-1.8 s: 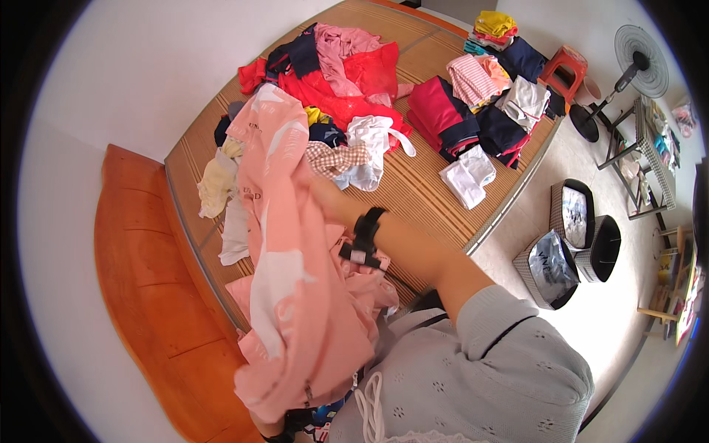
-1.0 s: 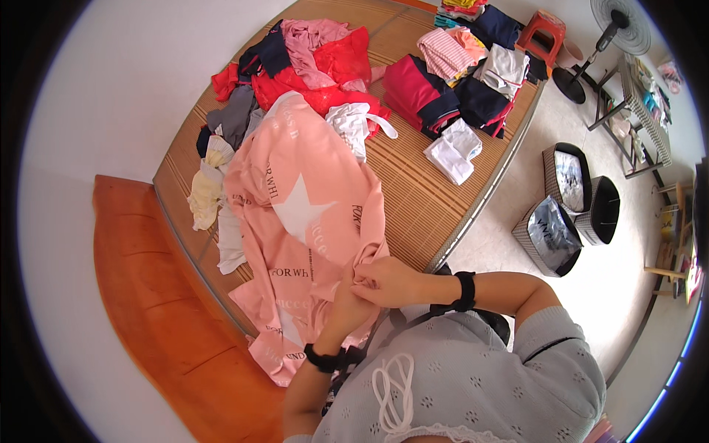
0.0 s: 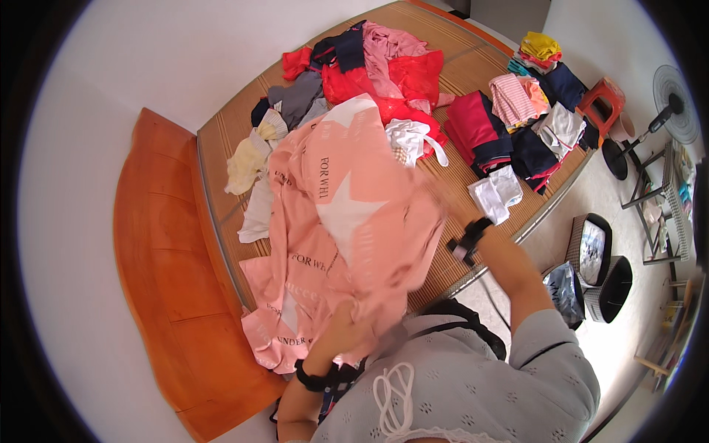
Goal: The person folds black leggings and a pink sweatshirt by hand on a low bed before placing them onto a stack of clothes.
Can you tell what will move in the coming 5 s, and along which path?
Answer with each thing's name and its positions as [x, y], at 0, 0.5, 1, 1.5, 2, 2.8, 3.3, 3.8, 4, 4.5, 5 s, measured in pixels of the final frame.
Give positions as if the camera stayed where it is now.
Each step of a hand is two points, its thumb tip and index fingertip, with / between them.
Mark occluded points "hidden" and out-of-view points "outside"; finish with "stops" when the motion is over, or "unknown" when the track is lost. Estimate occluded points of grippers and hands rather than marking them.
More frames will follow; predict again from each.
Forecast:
pink sheet with white stars and lettering: [338, 227] [365, 225] [369, 249] [392, 241] [382, 247] [375, 236] [378, 250] [404, 268] [414, 258] [405, 235] [416, 223]
left hand: [370, 316]/[370, 304] [395, 328]/[391, 327] [381, 347]/[375, 314] [333, 304]/[325, 290] [365, 336]/[360, 315] [413, 283]/[405, 266] [303, 285]/[302, 277] [385, 214]/[390, 209] [423, 204]/[422, 197] [399, 239]/[389, 233] [401, 237]/[387, 239]
right hand: [425, 182]/[423, 187] [499, 255]/[493, 250] [504, 257]/[502, 254] [553, 238]/[547, 231] [550, 238]/[546, 238] [431, 271]/[431, 267] [435, 297]/[434, 297] [506, 324]/[503, 327] [526, 330]/[524, 334] [502, 304]/[498, 303] [476, 205]/[478, 201]

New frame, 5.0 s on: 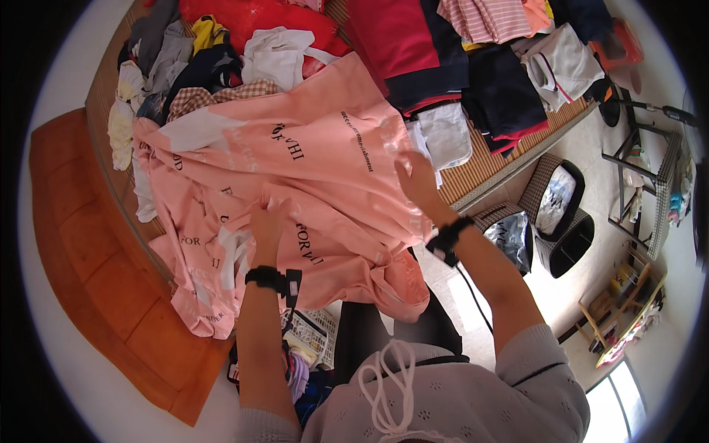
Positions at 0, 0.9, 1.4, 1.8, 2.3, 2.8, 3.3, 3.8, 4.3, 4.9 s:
pink sheet with white stars and lettering: [299, 194] [239, 237] [228, 286] [205, 320] [181, 397] [181, 407] [183, 411] [251, 436] [256, 437] outside
left hand: [286, 205]/[272, 206] [337, 247]/[342, 225] [358, 319]/[362, 286] [361, 368]/[369, 359] outside outside/[270, 439] outside outside outside outside
right hand: [394, 168]/[400, 160] [382, 278]/[369, 281] [357, 285]/[334, 301] [357, 348]/[347, 331] [351, 388]/[319, 396] [319, 437]/[317, 435] [315, 396]/[320, 382] [334, 387]/[340, 376] [333, 383]/[328, 371] [338, 418]/[335, 409]

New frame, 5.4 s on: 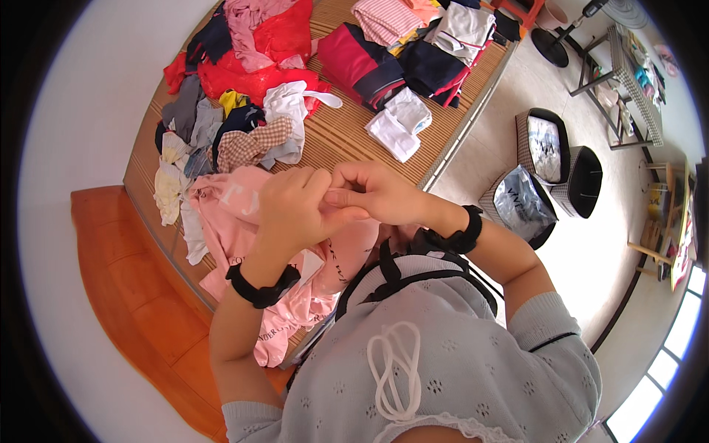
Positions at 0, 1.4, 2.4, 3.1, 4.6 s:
pink sheet with white stars and lettering: [310, 260] [275, 250] [265, 257] [283, 247] [334, 216]
left hand: [362, 209]/[321, 191] [184, 207]/[139, 231] [219, 255]/[152, 274] [216, 192]/[185, 216] [338, 254]/[325, 238]
right hand: [333, 202]/[335, 201] [392, 203]/[396, 196] [342, 247]/[339, 244] [387, 204]/[389, 202] [392, 222]/[383, 213]

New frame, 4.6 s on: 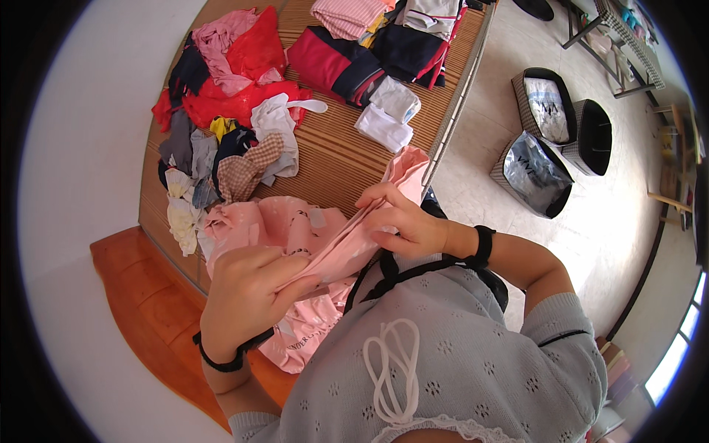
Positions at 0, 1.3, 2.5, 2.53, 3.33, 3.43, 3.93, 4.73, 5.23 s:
pink sheet with white stars and lettering: [310, 244] [288, 259] [304, 244] [304, 249] [274, 84] [316, 17] [396, 42] [351, 41] [326, 22]
left hand: [314, 284]/[299, 272] [232, 248]/[224, 245] [216, 228]/[217, 204] [214, 231]/[215, 210] [118, 31]/[123, 14] outside outside [333, 28]/[317, 23] [312, 34]/[298, 26]
right hand: [377, 233]/[364, 227] [359, 230]/[372, 215] [409, 211]/[404, 209] [413, 227]/[409, 222] [447, 154]/[448, 152] [470, 107]/[470, 104] [500, 87]/[502, 85] outside outside

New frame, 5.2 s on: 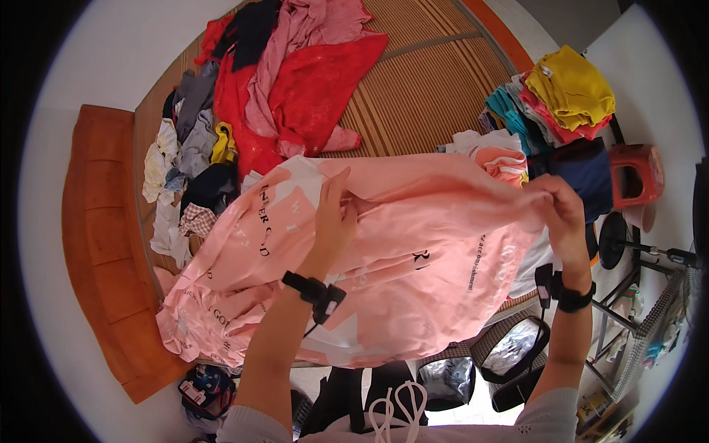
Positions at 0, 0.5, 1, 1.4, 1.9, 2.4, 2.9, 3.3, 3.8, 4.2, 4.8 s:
pink sheet with white stars and lettering: [360, 255] [366, 278] [376, 297] [370, 309] [377, 315] [337, 343] [355, 349] [366, 343] [316, 335] [306, 341] [319, 389]
left hand: [352, 204]/[347, 174] [383, 298]/[357, 259] [367, 238]/[374, 228] [390, 300]/[390, 287] [390, 308]/[382, 319] [531, 379]/[531, 344] [551, 359]/[539, 356] [548, 356]/[539, 354] [483, 357]/[487, 348] [336, 336]/[334, 326] [227, 286]/[222, 278]
right hand: [534, 201]/[527, 191] [577, 239]/[575, 222] [580, 260]/[574, 257] [586, 261]/[577, 257] [586, 285]/[588, 278] [552, 341]/[568, 331] [565, 342]/[560, 335] [576, 342]/[559, 335] [606, 337]/[615, 339] [617, 343]/[628, 349] [650, 344]/[656, 352]

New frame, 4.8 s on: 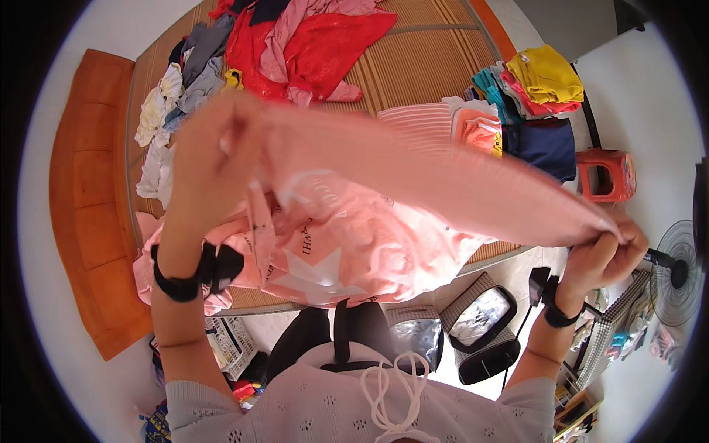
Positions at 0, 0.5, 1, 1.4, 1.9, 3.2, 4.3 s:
pink sheet with white stars and lettering: [349, 210] [369, 200] [258, 226] [269, 212] [280, 202] [288, 183] [281, 197]
left hand: [277, 133]/[273, 127] [371, 71]/[360, 71] [391, 133]/[389, 122] [316, 228]/[301, 213] [316, 222]/[313, 208] [214, 209]/[199, 218] [251, 286]/[230, 275]
right hand: [610, 224]/[618, 226] [600, 104]/[601, 95] [404, 126]/[391, 108] [412, 127]/[415, 122] [420, 139]/[421, 133] [416, 175]/[416, 167] [440, 72]/[447, 67]

